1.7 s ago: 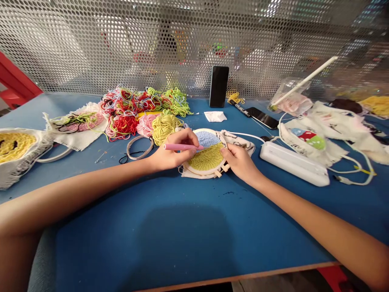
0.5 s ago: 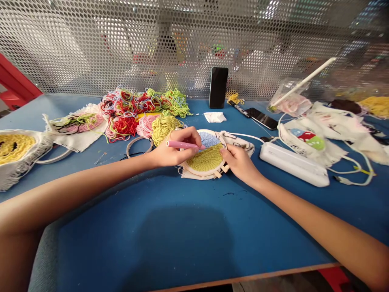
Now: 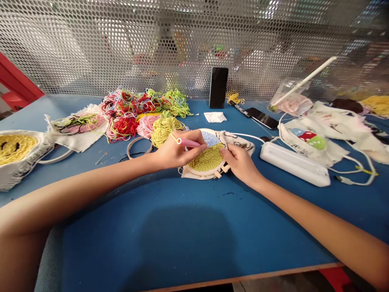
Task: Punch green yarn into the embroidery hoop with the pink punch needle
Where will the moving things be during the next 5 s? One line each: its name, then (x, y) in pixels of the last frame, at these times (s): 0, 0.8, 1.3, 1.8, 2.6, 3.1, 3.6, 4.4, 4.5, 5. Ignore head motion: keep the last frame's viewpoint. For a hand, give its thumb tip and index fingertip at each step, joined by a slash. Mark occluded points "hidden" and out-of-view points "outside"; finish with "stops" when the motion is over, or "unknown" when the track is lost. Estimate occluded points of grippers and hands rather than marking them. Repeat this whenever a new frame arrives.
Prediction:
pink punch needle: (191, 144) (199, 146) (194, 139) (191, 129) (186, 130) (181, 125) (186, 132) (184, 124) (184, 124) (188, 127)
embroidery hoop with blue and green stitching: (205, 153) (206, 155) (204, 154) (203, 144) (206, 148) (203, 153) stops
left hand: (206, 148)/(204, 151) (212, 150)/(208, 153) (209, 146)/(209, 147) (206, 132)/(206, 135) (200, 133)/(199, 135) (195, 126)/(192, 130) (202, 137)/(202, 135) (197, 129)/(196, 132) (197, 130)/(196, 132) (200, 134)/(200, 136)
right hand: (220, 149)/(228, 159) (220, 150)/(229, 160) (221, 145)/(230, 157) (218, 150)/(225, 161) (230, 142)/(228, 148) (224, 144)/(224, 150) (224, 144)/(223, 149) (224, 143)/(223, 149) (224, 144)/(223, 149) (224, 143)/(223, 139)

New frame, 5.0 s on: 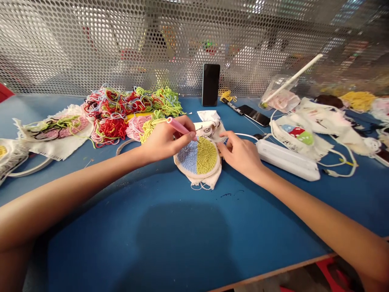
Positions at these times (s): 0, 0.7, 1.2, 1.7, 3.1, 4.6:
pink punch needle: (182, 128) (183, 131) (184, 133) (184, 132) (186, 133) (177, 135)
right hand: (219, 143)/(218, 138) (171, 128)/(178, 133) (158, 111)/(164, 123) (157, 112)/(163, 125) (214, 143)/(218, 150) (216, 144)/(223, 156)

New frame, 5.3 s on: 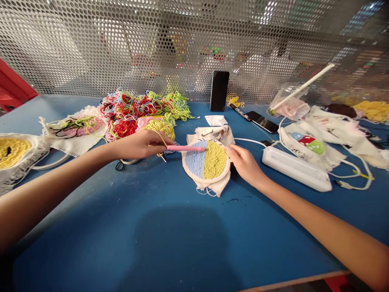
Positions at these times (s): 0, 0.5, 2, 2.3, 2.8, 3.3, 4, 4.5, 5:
yellow-green yarn ball: (160, 131) (160, 137) hidden (137, 91) stops
small tangle of pale blue and beige yarn: hidden hidden (161, 149) (161, 149) (158, 144) (155, 149) (151, 97) hidden hidden
left hand: (166, 149)/(175, 149) (165, 134)/(164, 128) unknown
right hand: (226, 148)/(233, 159) (228, 148)/(240, 156) (174, 161)/(183, 166) (174, 159)/(183, 163) (175, 162)/(185, 167) (177, 164)/(187, 167) (179, 167)/(191, 171) (187, 137)/(183, 142) (228, 143)/(237, 152)

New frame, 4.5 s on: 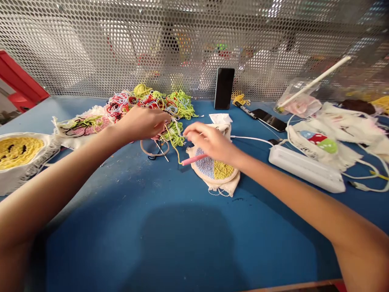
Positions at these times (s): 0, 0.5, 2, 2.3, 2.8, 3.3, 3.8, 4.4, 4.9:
pink punch needle: (194, 159) (194, 159) (201, 140) (197, 136) (191, 131) (191, 132) (197, 133) (205, 132) (197, 131)
embroidery hoop with blue and green stitching: (215, 164) (215, 164) (215, 158) (214, 156) (215, 155) (216, 155) (215, 156) stops
left hand: (164, 126)/(168, 125) (197, 178)/(197, 181) (213, 144)/(211, 149) (207, 138)/(205, 142) (198, 132)/(195, 135) (199, 133)/(196, 134) (208, 136)/(205, 140) (216, 139)/(215, 145) (207, 131)/(204, 135)
right hand: (191, 135)/(187, 140) (233, 142)/(242, 151) (232, 144)/(233, 150) (231, 145)/(231, 152) (231, 145)/(231, 152) (231, 145)/(232, 152) (230, 146)/(231, 152) (232, 147)/(232, 154) (230, 146)/(229, 152)

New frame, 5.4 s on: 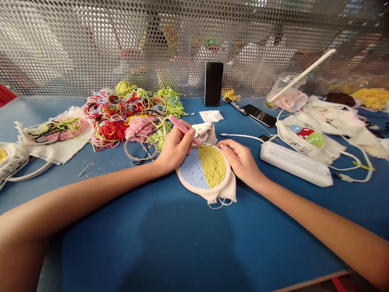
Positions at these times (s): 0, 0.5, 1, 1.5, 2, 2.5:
pink punch needle: (184, 130) (178, 132) (174, 131) (181, 132) (194, 139) (182, 133)
left hand: (195, 130)/(191, 135) (188, 129)/(185, 136) (183, 126)/(181, 134) (194, 134)/(190, 140) (206, 146)/(205, 153) (193, 132)/(193, 140)

